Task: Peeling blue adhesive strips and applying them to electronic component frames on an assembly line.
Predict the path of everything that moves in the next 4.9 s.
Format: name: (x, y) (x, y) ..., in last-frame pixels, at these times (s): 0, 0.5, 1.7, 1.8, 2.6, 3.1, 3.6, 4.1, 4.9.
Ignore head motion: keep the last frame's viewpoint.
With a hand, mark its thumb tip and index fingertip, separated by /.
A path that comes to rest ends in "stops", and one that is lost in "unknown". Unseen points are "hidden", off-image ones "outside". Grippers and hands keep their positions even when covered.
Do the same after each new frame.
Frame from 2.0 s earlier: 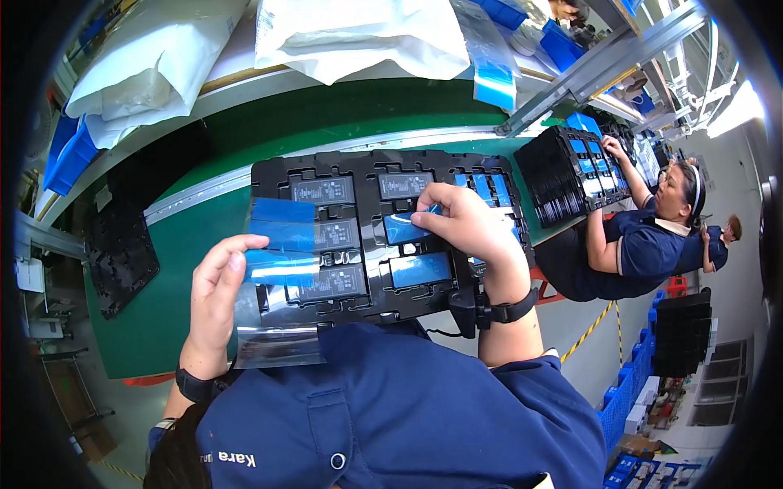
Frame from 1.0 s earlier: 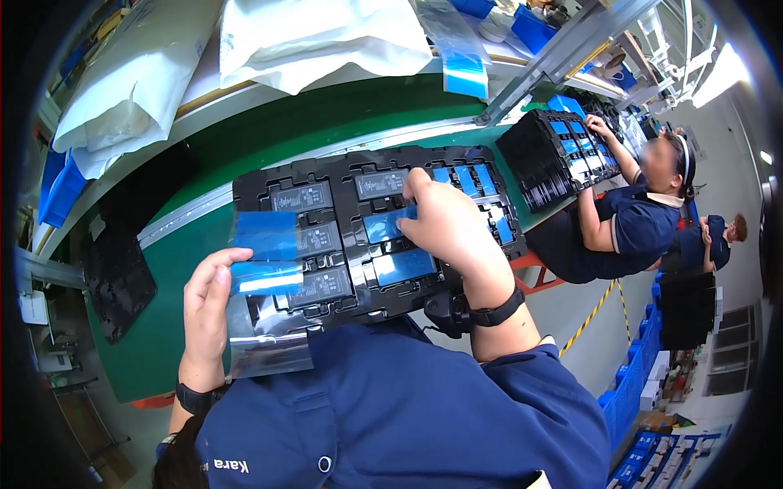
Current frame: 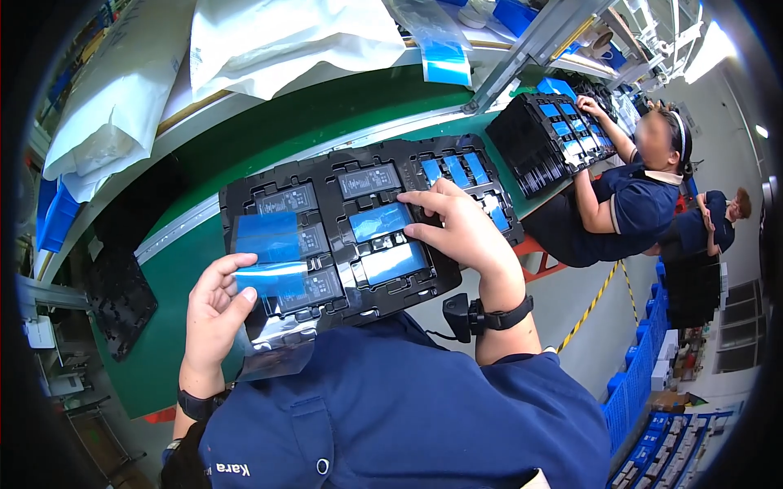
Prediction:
clear backing sheet with blue strips: (274, 293) (275, 294) (297, 289) (298, 288) (256, 290) (243, 293) (257, 297) stops
blue adhesive strip: (272, 279) (273, 282) (275, 279) (275, 278) (393, 156) (370, 168) (369, 178) stops
blue adhesive strip: (268, 248) (269, 251) hidden hidden hidden (231, 267) (245, 276) stops
left hand: (251, 293)/(249, 258) (254, 295)/(252, 260) (270, 276)/(281, 257) (269, 275)/(283, 264) (229, 283)/(230, 263) (221, 289)/(215, 265) (231, 288)/(228, 268) stops
right hand: (414, 231)/(406, 199) (413, 232)/(408, 202) (315, 270)/(299, 239) (314, 270)/(299, 239) (418, 146)/(427, 143) (376, 162)/(388, 159) (375, 172)/(388, 168) stops

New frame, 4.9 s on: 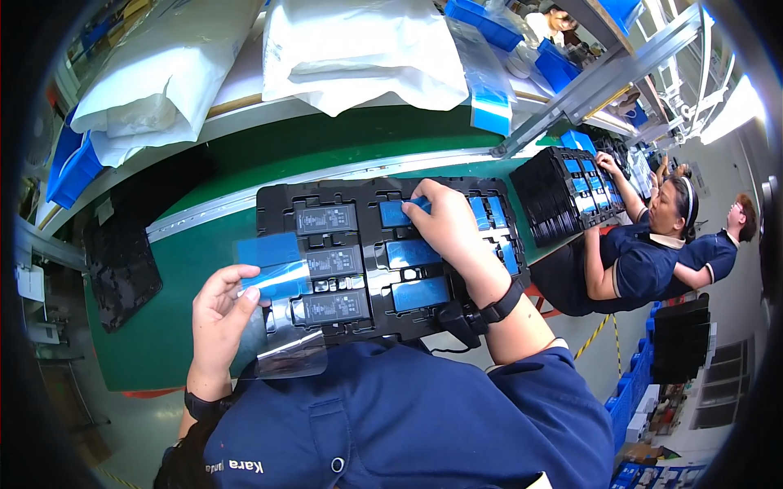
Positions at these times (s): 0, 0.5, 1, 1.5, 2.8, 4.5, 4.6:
right hand: (407, 206)/(420, 200) (437, 215)/(438, 200) (420, 218)/(420, 194) (410, 212)/(408, 199) (403, 205)/(404, 194) (418, 209)/(420, 202) (417, 207)/(420, 201)

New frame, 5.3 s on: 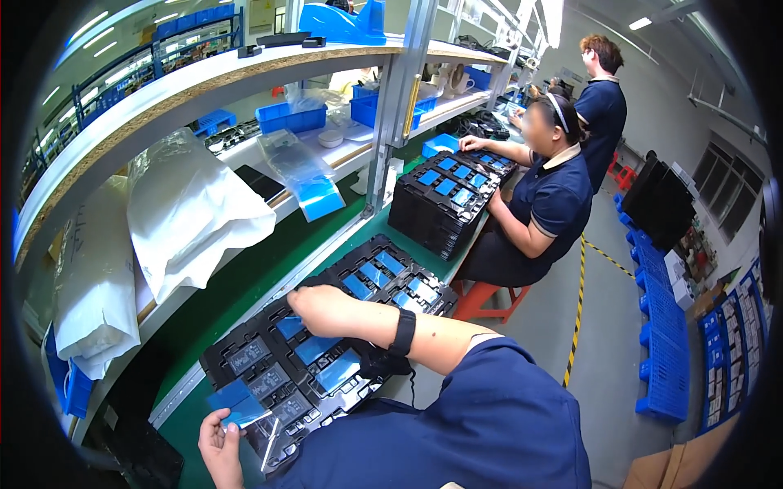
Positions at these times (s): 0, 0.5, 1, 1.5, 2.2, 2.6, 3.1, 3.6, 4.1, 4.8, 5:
clear backing sheet with blue strips: (257, 428) (262, 428) (258, 430) (257, 428) (259, 430) (250, 426) (260, 424) (244, 411) (239, 425) (245, 454) (251, 456)
blue adhesive strip: (296, 323) (300, 296) (303, 317) stops
blue adhesive strip: (245, 412) (245, 412) (245, 414) (246, 415) (247, 415) (240, 412) (252, 410) (238, 399) (237, 411) (244, 430) (228, 352)
left hand: (232, 425)/(225, 412) (239, 427)/(230, 412) (239, 427)/(231, 413) (238, 426)/(232, 413) (238, 428)/(231, 413) (230, 426)/(223, 410) (241, 424)/(233, 410) (231, 417)/(219, 396) (216, 412)/(221, 411) (224, 431)/(235, 446) (207, 439)/(226, 458)
right hand: (310, 325)/(303, 316) (308, 292)/(315, 287) (305, 311)/(314, 303) (306, 312)/(317, 304) (318, 305)/(314, 290) (327, 312)/(312, 302) (329, 315)/(319, 306) (273, 388)/(247, 358) (256, 424)/(238, 404) (255, 426)/(248, 417) (243, 359)/(245, 354)

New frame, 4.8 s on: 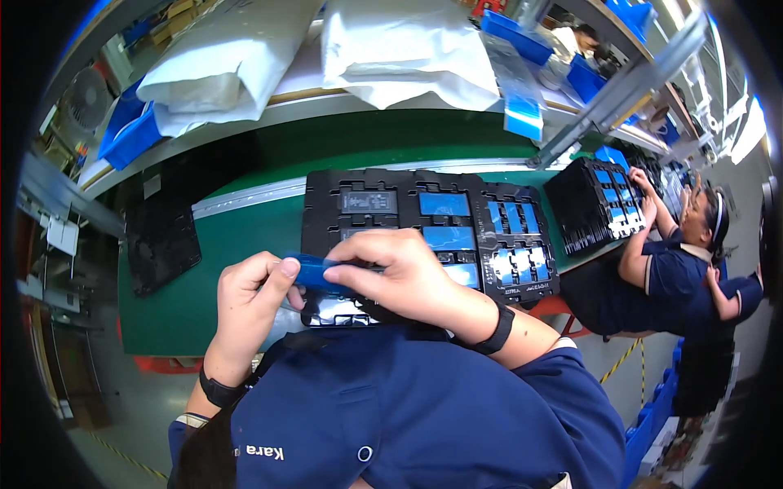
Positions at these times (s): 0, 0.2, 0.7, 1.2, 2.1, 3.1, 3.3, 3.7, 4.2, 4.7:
clear backing sheet with blue strips: (294, 300) (296, 304) (246, 275) (251, 267) hidden (266, 259) (261, 250) (279, 224) hidden hidden
blue adhesive strip: (317, 274) (369, 185) (368, 272) (369, 281) (370, 280) (358, 282) (357, 268) (352, 256) (424, 243) (426, 242)
left hand: (294, 262)/(288, 283) (262, 258)/(262, 290) (188, 268)/(205, 243) (212, 258)/(219, 237) unknown
right hand: (337, 278)/(335, 263) (383, 202)/(386, 199) (371, 269)/(384, 262) (376, 281)/(388, 276) (377, 281)/(389, 275) (354, 283)/(359, 273) (362, 266)/(369, 257) (363, 250)/(366, 247) (442, 244)/(437, 242) (443, 244)/(439, 242)

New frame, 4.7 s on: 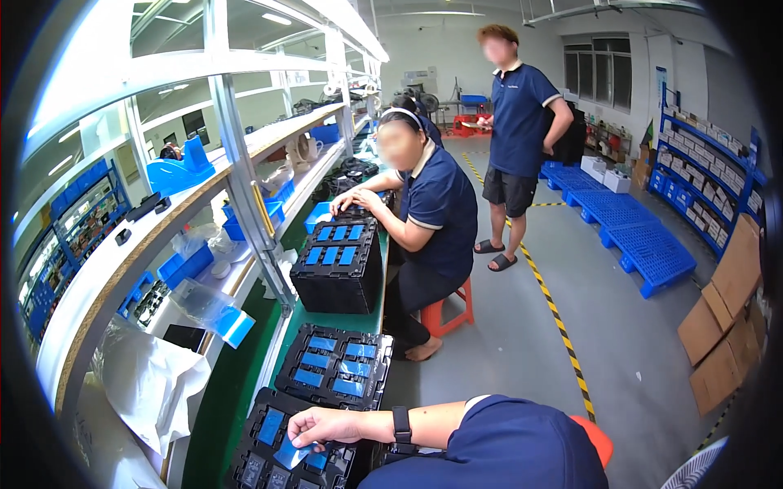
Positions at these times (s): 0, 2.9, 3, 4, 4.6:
left hand: outside outside outside outside (236, 477)/(241, 486)

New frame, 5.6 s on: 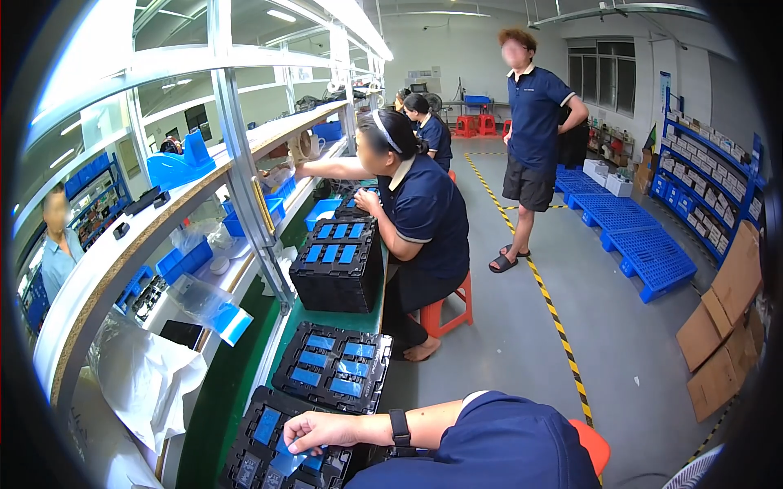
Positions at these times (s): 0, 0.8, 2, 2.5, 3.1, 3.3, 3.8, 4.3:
blue adhesive strip: (288, 458) (301, 456) (289, 472) (285, 475) (292, 476) (292, 476) (292, 477) hidden
left hand: (221, 445)/(223, 459) outside outside outside outside outside outside outside
right hand: (291, 450)/(291, 449) (304, 445)/(302, 442) (290, 463)/(291, 460) (291, 464)/(288, 463) (293, 464)/(293, 465) stops

